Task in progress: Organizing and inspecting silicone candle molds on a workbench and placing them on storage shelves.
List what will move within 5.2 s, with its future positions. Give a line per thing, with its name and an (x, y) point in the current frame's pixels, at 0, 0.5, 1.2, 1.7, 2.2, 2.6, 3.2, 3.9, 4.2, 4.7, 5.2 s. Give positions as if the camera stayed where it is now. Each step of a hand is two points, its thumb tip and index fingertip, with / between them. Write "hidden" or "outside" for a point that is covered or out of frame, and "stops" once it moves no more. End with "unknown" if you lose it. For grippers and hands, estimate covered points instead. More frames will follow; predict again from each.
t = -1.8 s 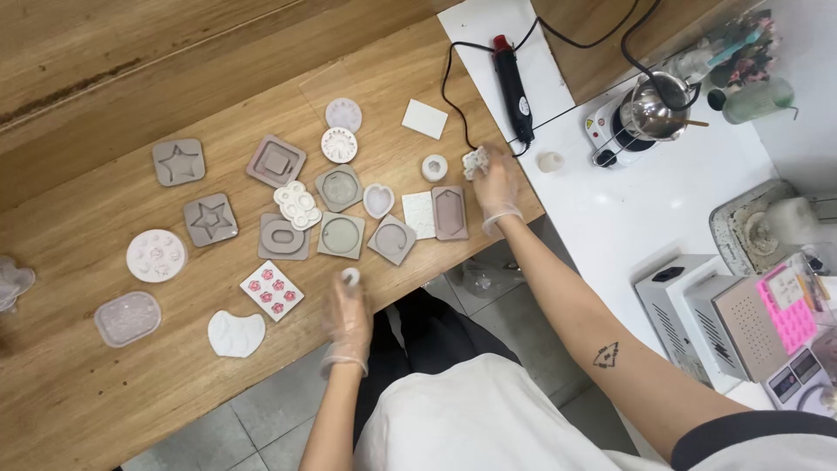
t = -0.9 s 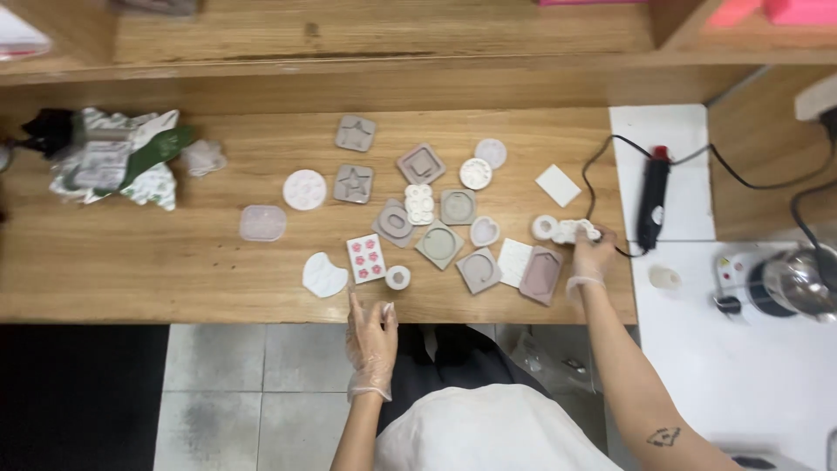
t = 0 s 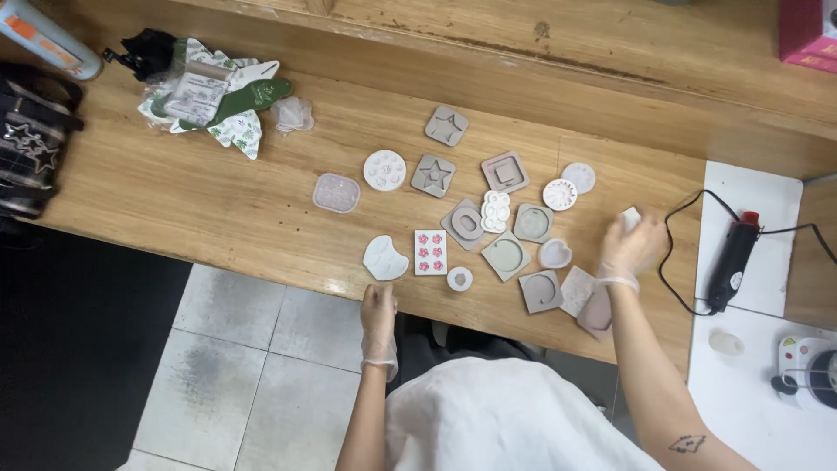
white scalloped multi-flower mold: (496, 211) (512, 204) (543, 190) (476, 218) stops
small white round mold base: (396, 307) (376, 307) (374, 273) (368, 308) (372, 320) (392, 308) (419, 297) (452, 235) (451, 232) (458, 237) (460, 241)
small white round mold lid: hidden hidden (530, 209) (530, 209) (530, 209) (530, 209) (526, 221) (485, 215) (470, 222) (474, 218) (460, 232)
mauve square mold with square cavity: (505, 171) (505, 171) (505, 171) (509, 169) (515, 146) stops
white crescent-shaped mold: (385, 259) (385, 259) (386, 238) (382, 244) stops
left hand: (389, 286)/(388, 300) (374, 298)/(373, 299) (379, 257)/(383, 256) (361, 289)/(370, 290) (366, 309)/(373, 304) (389, 296)/(395, 290) (416, 290)/(422, 280) (460, 255)/(447, 214) (458, 253)/(444, 211) (463, 254)/(453, 219) (472, 256)/(467, 222)
right hand: (614, 216)/(637, 207) (495, 221)/(496, 188) (550, 201)/(548, 185) (520, 177)/(548, 167) (528, 150)/(531, 151) (575, 177)/(575, 168) (525, 224)/(536, 218) (491, 224)/(488, 200) (472, 242)/(474, 209) (480, 226)/(483, 222) (474, 247)/(468, 235)

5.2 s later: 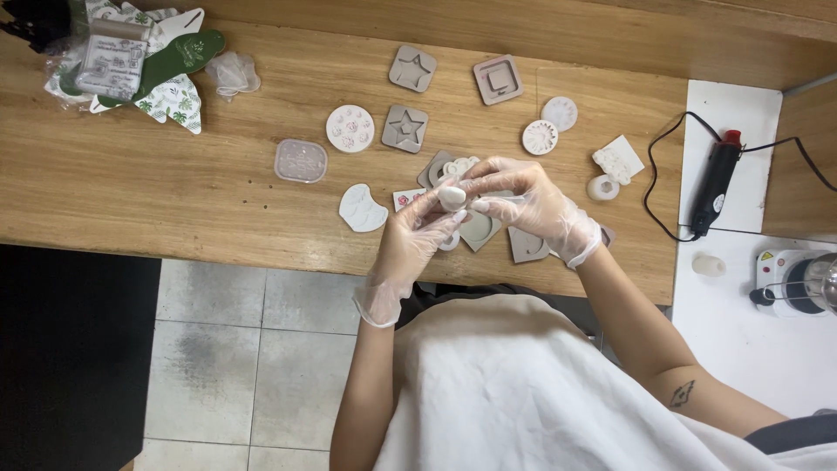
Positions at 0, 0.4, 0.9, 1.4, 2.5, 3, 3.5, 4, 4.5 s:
small white round mold base: (450, 201) (458, 202) (461, 202) (462, 203) (458, 204) (479, 214) (499, 232) (520, 250) (556, 244)
small white round mold lid: (452, 195) (463, 193) (467, 193) (465, 197) (472, 204) (492, 211) (513, 232) (543, 251) (588, 235)
left hand: (464, 217)/(455, 178) (470, 214)/(458, 181) (472, 220)/(462, 185) (466, 218)/(463, 186) (483, 215)/(462, 172) (499, 226)/(486, 202) (510, 244)/(495, 215) (534, 255)/(513, 239) (578, 260)/(552, 224)
right hand: (467, 207)/(459, 194) (464, 200)/(463, 184) (470, 213)/(466, 197) (475, 228)/(466, 194) (477, 224)/(471, 197) (489, 227)/(500, 185) (497, 251)/(521, 195) (514, 267)/(555, 207) (596, 228)/(571, 192)

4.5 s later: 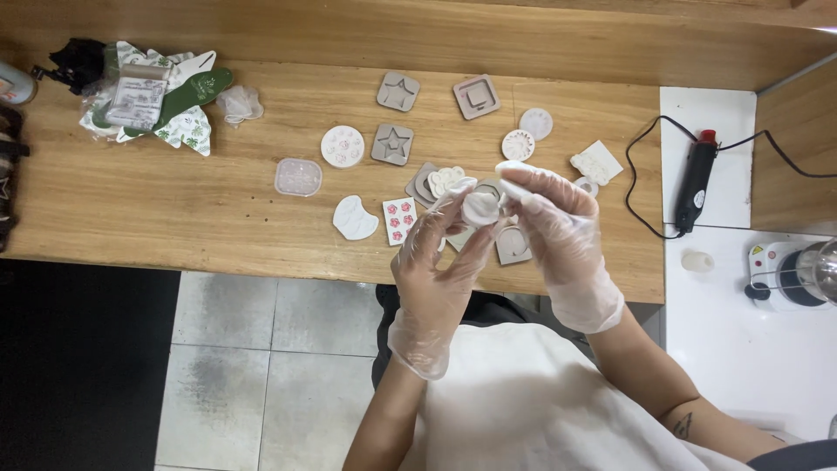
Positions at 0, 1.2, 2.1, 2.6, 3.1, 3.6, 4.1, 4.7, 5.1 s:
small white round mold base: (480, 208) (433, 208) (412, 200) (446, 191) (452, 174) (518, 188) (554, 174) (364, 74) outside
small white round mold lid: (507, 199) (480, 183) (434, 197) (448, 187) (450, 161) (520, 180) (557, 167) (363, 63) outside
left hand: (503, 222)/(472, 189) (448, 233)/(430, 181) (429, 217)/(406, 181) (458, 210)/(439, 170) (456, 197)/(451, 162) (502, 214)/(501, 173) (563, 205)/(558, 171) (384, 124)/(391, 82) outside
right hand: (526, 200)/(511, 175) (501, 192)/(491, 179) (426, 220)/(450, 188) (426, 209)/(455, 168) (449, 209)/(439, 164) (515, 213)/(502, 183) (550, 184)/(541, 153) (389, 110)/(313, 19) unknown

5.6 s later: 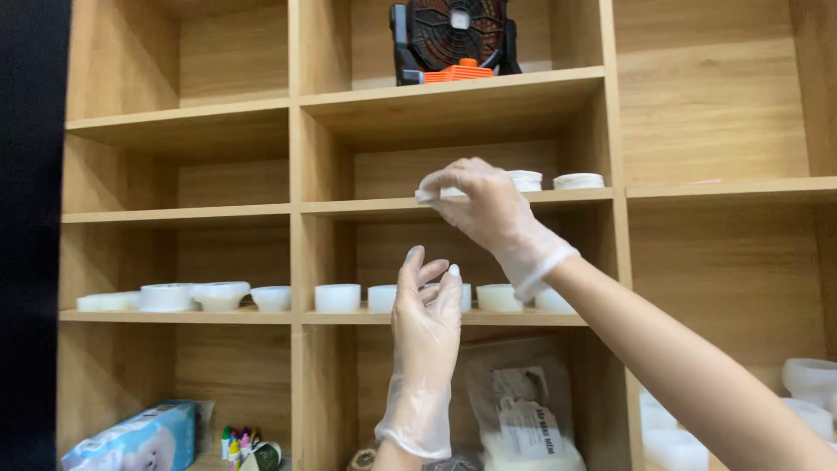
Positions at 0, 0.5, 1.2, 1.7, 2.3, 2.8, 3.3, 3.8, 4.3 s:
small white round mold base: (428, 198) (413, 189) (404, 188) (404, 188) hidden hidden hidden hidden hidden
small white round mold lid: (428, 194) (413, 185) (404, 184) (404, 184) hidden hidden hidden hidden hidden
left hand: (455, 279)/(422, 252) (412, 331)/(383, 293) (415, 353)/(390, 319) (409, 269)/(400, 239) outside outside outside outside outside
right hand: (431, 207)/(427, 191) (417, 194)/(414, 183) (418, 156)/(406, 162) (563, 215)/(555, 205) outside outside outside outside outside

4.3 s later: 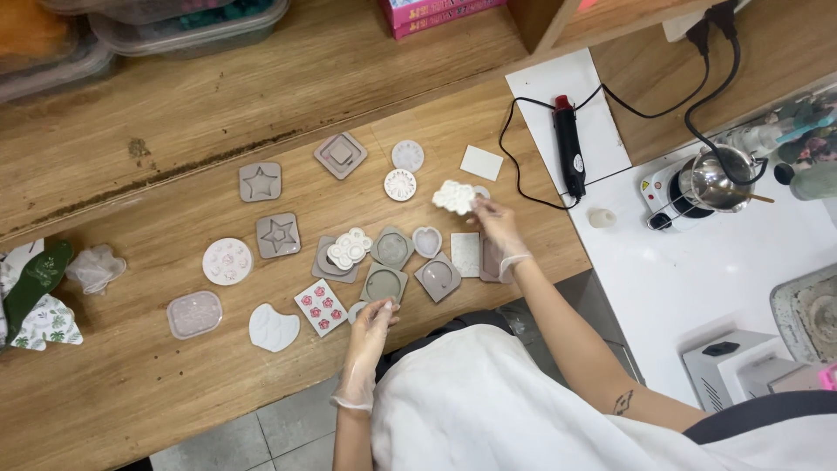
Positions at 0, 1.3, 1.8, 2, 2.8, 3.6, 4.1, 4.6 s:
white cloud-shaped mold: (455, 198) (455, 220) (455, 220) (455, 220) (429, 194) stops
white scalloped multi-flower mold: (349, 247) (349, 247) (349, 247) (349, 247) (349, 247) (348, 213) stops
white rectangular mold: (481, 162) (446, 188) (466, 173) stops
left hand: (389, 307)/(392, 302) (384, 333)/(387, 327) (378, 343)/(383, 336) (381, 347)/(387, 340) (377, 358)/(383, 348) (360, 367)/(368, 359) (361, 371)/(369, 363) (365, 376)/(373, 368)
right hand: (467, 204)/(472, 200) (469, 190)/(463, 186) (493, 179)/(484, 175) (470, 217)/(470, 197) (431, 209)/(434, 179) (360, 250)/(358, 206) (364, 324)/(352, 302) (368, 334)/(361, 307)

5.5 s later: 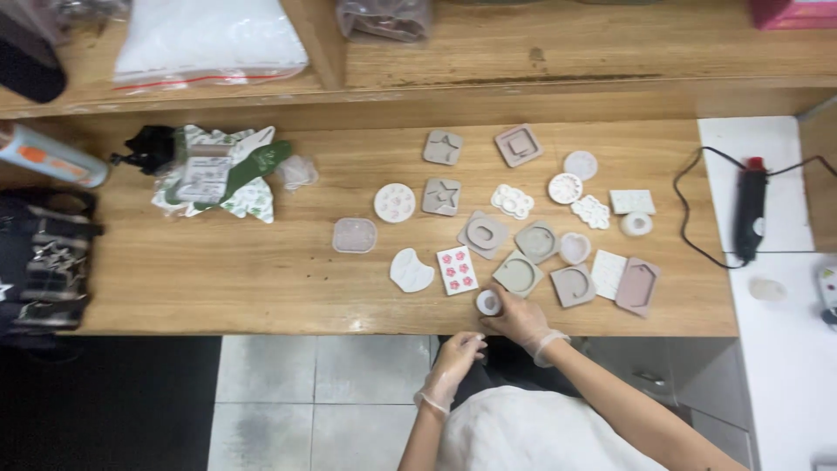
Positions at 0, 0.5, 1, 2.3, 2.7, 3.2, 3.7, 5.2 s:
translucent heart mold: (574, 247) (574, 247) (574, 247) (574, 247) (576, 252) (551, 263) (447, 324) (429, 283)
left hand: (476, 341)/(482, 338) (510, 329)/(509, 329) (491, 310)/(497, 304) (452, 352)/(421, 329) (397, 342)/(376, 320) (371, 331)/(364, 316) (388, 304)/(390, 296) (384, 329)/(356, 308)
right hand: (486, 323)/(492, 287) (515, 315)/(522, 272) (575, 320)/(575, 292) (585, 264)/(604, 226) (578, 253)/(596, 256) (554, 267)/(571, 266) (450, 317)/(459, 310) (564, 300)/(559, 310)

